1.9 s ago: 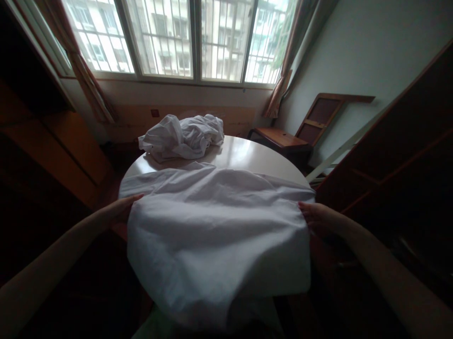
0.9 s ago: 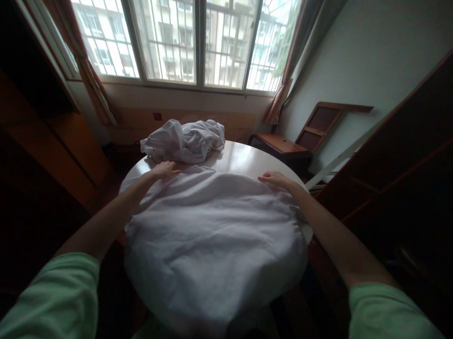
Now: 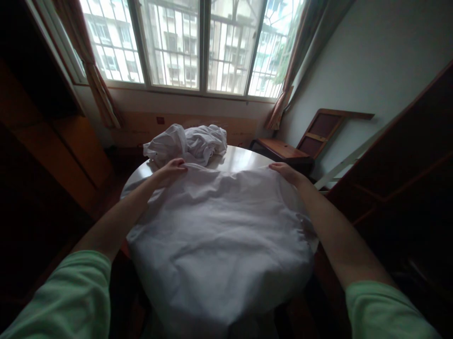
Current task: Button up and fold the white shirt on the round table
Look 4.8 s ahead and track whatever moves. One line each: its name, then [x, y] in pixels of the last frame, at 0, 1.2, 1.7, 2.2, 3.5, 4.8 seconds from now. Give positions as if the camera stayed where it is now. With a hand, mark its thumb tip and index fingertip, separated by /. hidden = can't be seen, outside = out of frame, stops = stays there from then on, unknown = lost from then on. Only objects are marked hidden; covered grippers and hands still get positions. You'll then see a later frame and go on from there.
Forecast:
left hand: [187, 170]/[185, 169] [206, 169]/[203, 173] [206, 170]/[209, 165] unknown
right hand: [267, 168]/[268, 172] [237, 172]/[241, 177] unknown

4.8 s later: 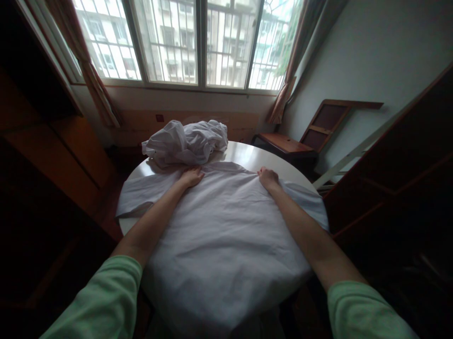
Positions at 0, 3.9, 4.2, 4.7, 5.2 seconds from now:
left hand: [203, 174]/[201, 168] [223, 181]/[222, 175] [213, 183]/[212, 178] [183, 179]/[177, 172] [196, 177]/[198, 170]
right hand: [259, 172]/[261, 173] [221, 184]/[221, 177] [227, 188]/[228, 180] [273, 189]/[274, 182] [259, 184]/[259, 180]

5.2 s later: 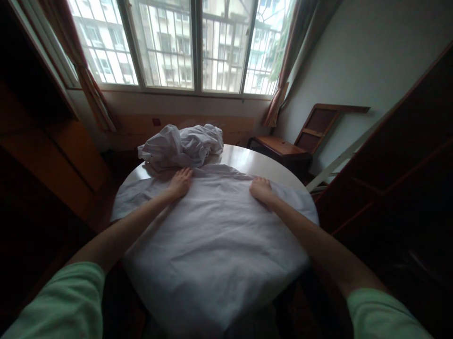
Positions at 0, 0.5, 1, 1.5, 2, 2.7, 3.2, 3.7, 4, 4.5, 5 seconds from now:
left hand: [192, 180]/[194, 173] [206, 181]/[204, 173] [193, 176]/[195, 174] [187, 179]/[184, 173] [166, 182]/[167, 177] [168, 199]/[167, 189] [167, 194]/[170, 186] [177, 187]/[178, 185] [177, 189]/[180, 183] [192, 204]/[200, 196] [215, 185]/[220, 181]
right hand: [253, 186]/[253, 182] [233, 183]/[233, 176] [251, 181]/[251, 176] [257, 190]/[254, 184] [265, 193]/[262, 186] [259, 209]/[258, 198] [263, 205]/[259, 196] [263, 201]/[258, 193] [263, 200]/[258, 192] [253, 203]/[248, 194] [216, 195]/[212, 185]

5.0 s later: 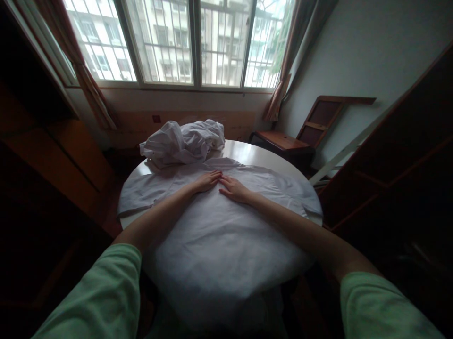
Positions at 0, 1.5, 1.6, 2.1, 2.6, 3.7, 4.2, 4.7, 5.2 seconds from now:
right hand: [219, 190]/[215, 180] [185, 210]/[188, 197] [169, 230]/[171, 210] [153, 269]/[150, 255] [257, 226]/[254, 208] [255, 201]/[254, 189] [278, 197]/[278, 187] [278, 196]/[276, 186] [272, 193]/[272, 184]

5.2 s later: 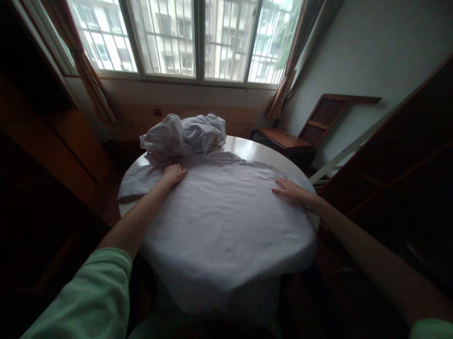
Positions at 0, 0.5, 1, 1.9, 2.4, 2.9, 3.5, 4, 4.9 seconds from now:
left hand: [185, 169]/[180, 168] [189, 170]/[186, 165] [169, 187]/[168, 178] [153, 193]/[158, 183] unknown
right hand: [272, 190]/[273, 181] [244, 184]/[243, 177] [245, 184]/[244, 177] [244, 185]/[243, 178] [245, 185]/[243, 177] [249, 180]/[246, 174] [258, 176]/[259, 174] [303, 197]/[303, 194] [314, 210]/[311, 208]

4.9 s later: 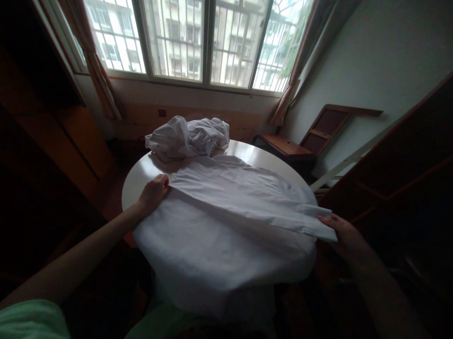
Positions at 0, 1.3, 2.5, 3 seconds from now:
right hand: [314, 218]/[311, 216] [304, 265]/[300, 267] [315, 258]/[322, 267] [315, 257]/[326, 266]

